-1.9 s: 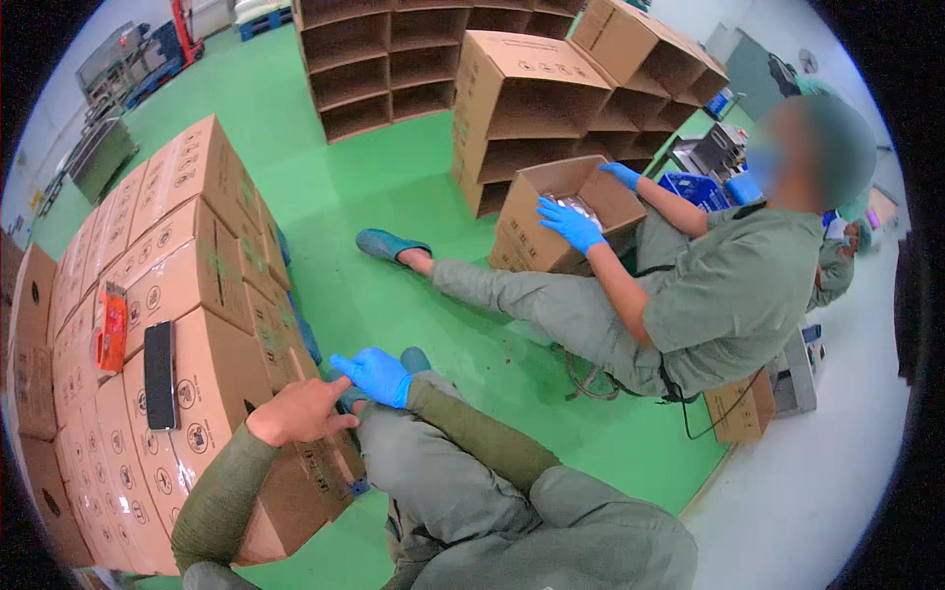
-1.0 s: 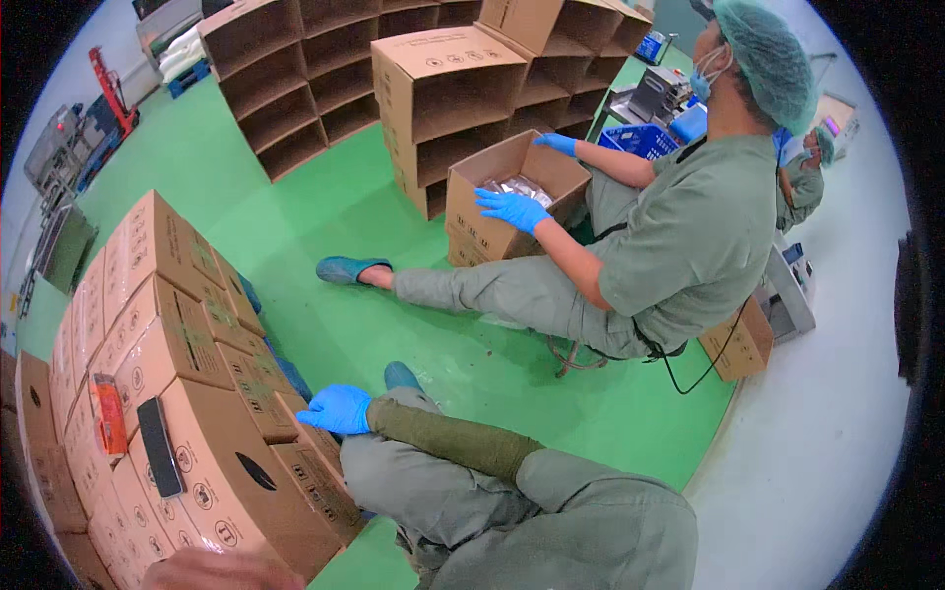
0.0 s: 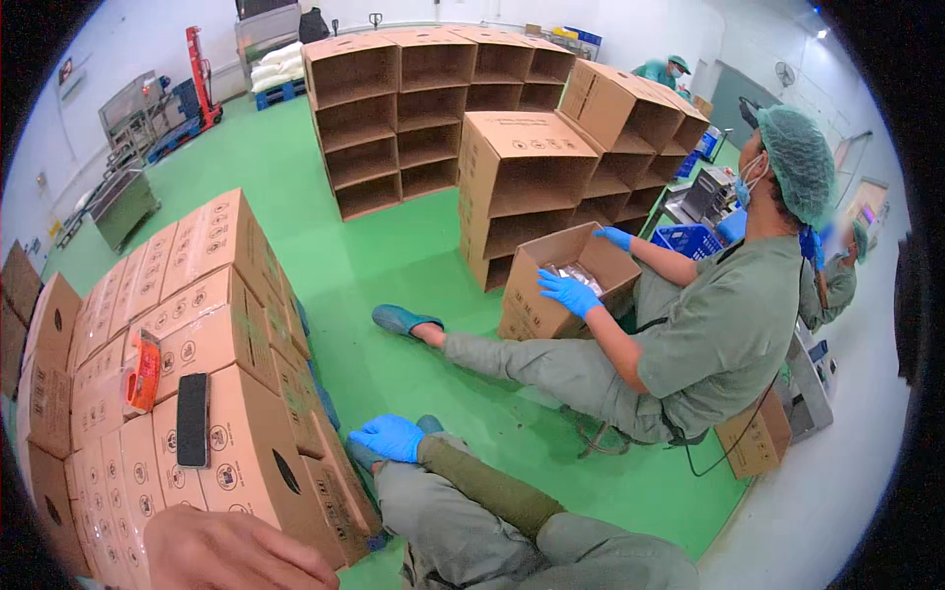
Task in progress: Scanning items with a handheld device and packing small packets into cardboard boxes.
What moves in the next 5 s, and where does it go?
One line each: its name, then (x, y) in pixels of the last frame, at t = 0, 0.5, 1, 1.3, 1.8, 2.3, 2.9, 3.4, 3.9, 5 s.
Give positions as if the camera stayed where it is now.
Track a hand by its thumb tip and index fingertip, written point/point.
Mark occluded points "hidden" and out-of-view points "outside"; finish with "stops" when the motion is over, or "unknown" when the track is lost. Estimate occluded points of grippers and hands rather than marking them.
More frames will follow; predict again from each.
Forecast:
right hand: (354, 438)/(368, 442) (365, 432)/(383, 439) (369, 427)/(387, 435) (360, 434)/(370, 440) (356, 440)/(368, 444) (344, 437)/(356, 441) (339, 441)/(350, 445) (355, 447)/(369, 448) stops

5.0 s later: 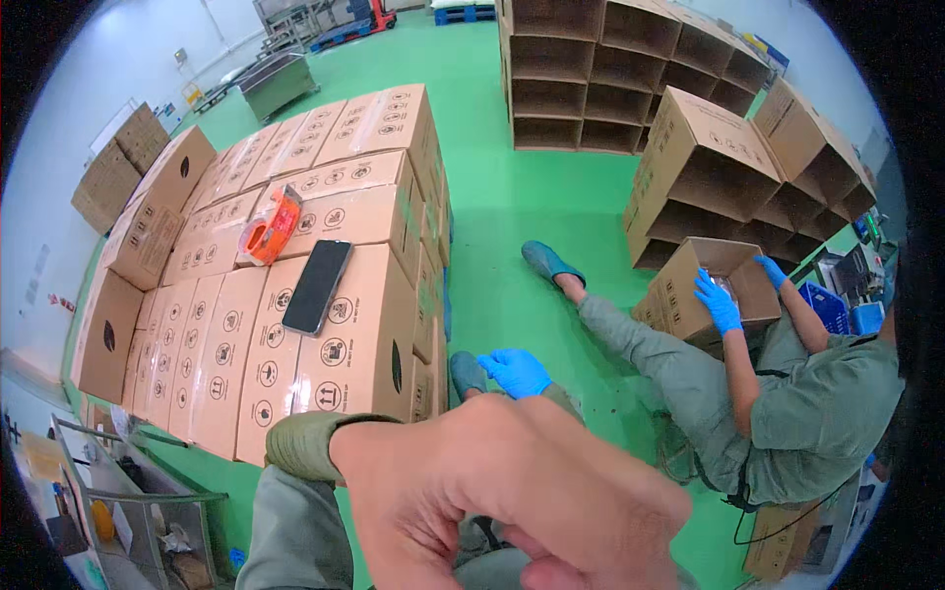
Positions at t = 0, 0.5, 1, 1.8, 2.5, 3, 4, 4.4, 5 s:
left hand: outside outside/(678, 578) (589, 278)/(588, 239) (472, 302)/(475, 277) (469, 307)/(473, 278) (487, 306)/(486, 275) (493, 342)/(506, 305) (497, 358)/(519, 339) (500, 355)/(504, 351)
right hand: (483, 361)/(493, 372) (481, 356)/(489, 366) (468, 354)/(474, 361) (471, 357)/(480, 367) (468, 362)/(478, 372) (485, 362)/(494, 374) (481, 356)/(490, 347) stops

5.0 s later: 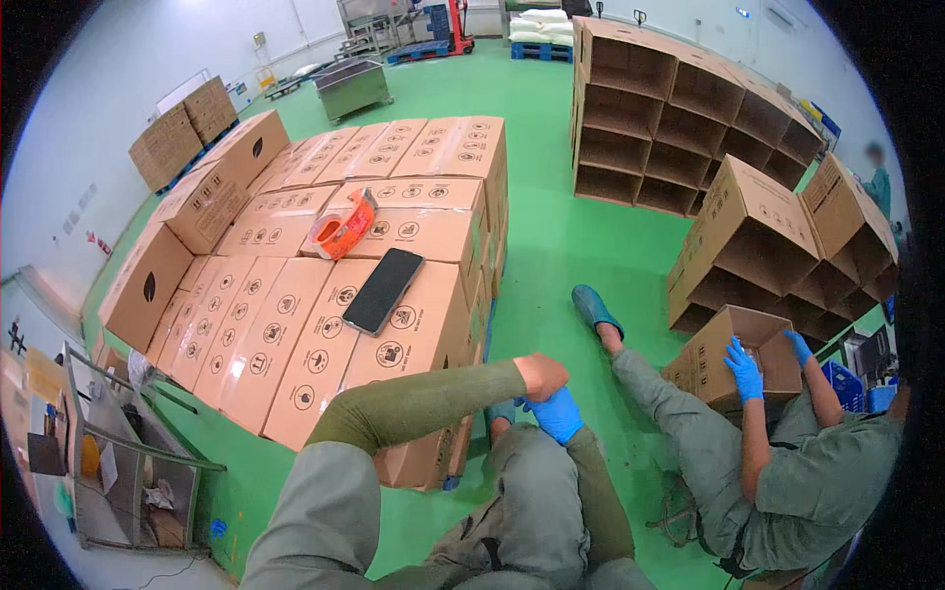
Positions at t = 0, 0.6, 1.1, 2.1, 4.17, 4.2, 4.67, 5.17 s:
left hand: (536, 389)/(540, 387) (538, 387)/(541, 383) (528, 386)/(531, 382) (541, 386)/(542, 384) (189, 320)/(205, 295) (170, 330)/(184, 307) (110, 475)/(113, 451) (346, 255)/(337, 229)
right hand: (523, 397)/(523, 384) (518, 406)/(516, 387) (522, 386)/(528, 375) (526, 397)/(524, 388) (672, 534)/(682, 528) (668, 544)/(678, 537) (709, 562)/(727, 539) (732, 529)/(748, 461)

